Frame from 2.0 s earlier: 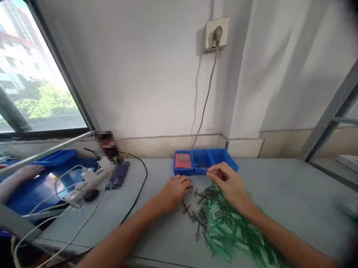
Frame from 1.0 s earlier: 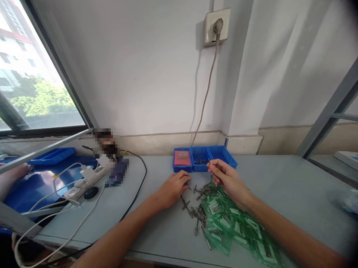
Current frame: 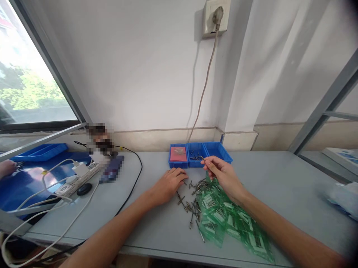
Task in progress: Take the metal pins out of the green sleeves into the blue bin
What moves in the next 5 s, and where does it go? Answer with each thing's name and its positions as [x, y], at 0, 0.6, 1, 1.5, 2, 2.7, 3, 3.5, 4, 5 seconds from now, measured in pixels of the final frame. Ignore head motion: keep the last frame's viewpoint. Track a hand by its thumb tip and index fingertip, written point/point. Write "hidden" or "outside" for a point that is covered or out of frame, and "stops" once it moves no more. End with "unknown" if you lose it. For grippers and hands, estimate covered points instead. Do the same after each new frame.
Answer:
thin metal pin: hidden hidden hidden hidden [196, 181] [200, 172] [203, 170] [200, 165] [201, 160] [201, 160]
left hand: [184, 182]/[190, 179] [186, 183]/[188, 183] [186, 182]/[187, 182] [183, 178]/[184, 176] stops
right hand: [206, 160]/[203, 165] [207, 159]/[210, 160] [207, 159]/[206, 161] [193, 184]/[193, 180] [198, 183]/[200, 186] [202, 173]/[201, 174] [204, 166]/[199, 169] [202, 165]/[198, 167] [203, 163]/[201, 164] [204, 162]/[205, 166]

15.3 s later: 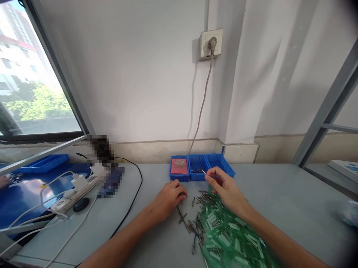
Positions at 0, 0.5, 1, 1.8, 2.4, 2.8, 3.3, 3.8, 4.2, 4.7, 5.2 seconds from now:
left hand: [185, 196]/[186, 197] [185, 197]/[186, 197] [186, 196]/[186, 196] [186, 195]/[186, 196] [186, 197]/[186, 194] [185, 196]/[183, 194] [184, 195]/[183, 194] [184, 194]/[183, 194] [183, 194]/[183, 194] [182, 192]/[184, 193] [178, 193]/[182, 194]
right hand: [206, 175]/[208, 179] [206, 174]/[208, 179] [208, 172]/[207, 178] [205, 175]/[209, 179] [203, 178]/[207, 182] [202, 178]/[200, 186] [201, 179]/[205, 182] [203, 177]/[200, 183] stops

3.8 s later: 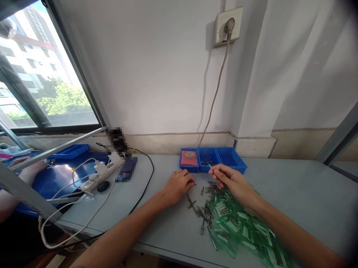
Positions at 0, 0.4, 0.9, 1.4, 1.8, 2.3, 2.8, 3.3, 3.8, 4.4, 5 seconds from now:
left hand: [193, 184]/[193, 183] [193, 184]/[192, 183] [192, 182]/[194, 183] [187, 183]/[192, 183] [181, 184]/[190, 185] [185, 181]/[191, 183] [185, 180]/[189, 183] [186, 179]/[193, 178] [185, 179]/[192, 180] [187, 180]/[194, 181] [187, 177]/[194, 176]
right hand: [214, 168]/[210, 174] [214, 167]/[212, 172] [214, 167]/[212, 172] [213, 167]/[211, 173] [213, 169]/[211, 173] [213, 168]/[215, 171] [212, 170]/[216, 172] [214, 168]/[214, 172] [212, 171]/[215, 174] [213, 170]/[212, 174] [217, 167]/[217, 169]

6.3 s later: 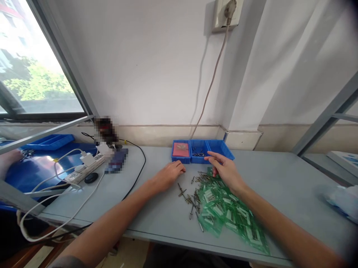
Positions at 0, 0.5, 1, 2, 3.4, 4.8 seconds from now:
thin metal pin: hidden [195, 178] [203, 166] [204, 167] [204, 157] [205, 158]
thin metal pin: [182, 173] [189, 177] [184, 172] [177, 176] stops
left hand: [183, 172]/[185, 174] [190, 176]/[190, 176] [187, 172]/[187, 171] [183, 165]/[186, 167] [179, 160]/[181, 151] [179, 163]/[181, 165]
right hand: [209, 158]/[207, 154] [197, 174]/[195, 178] [204, 165]/[204, 170] [206, 163]/[211, 166] [208, 157]/[205, 159] [205, 161]/[206, 163]

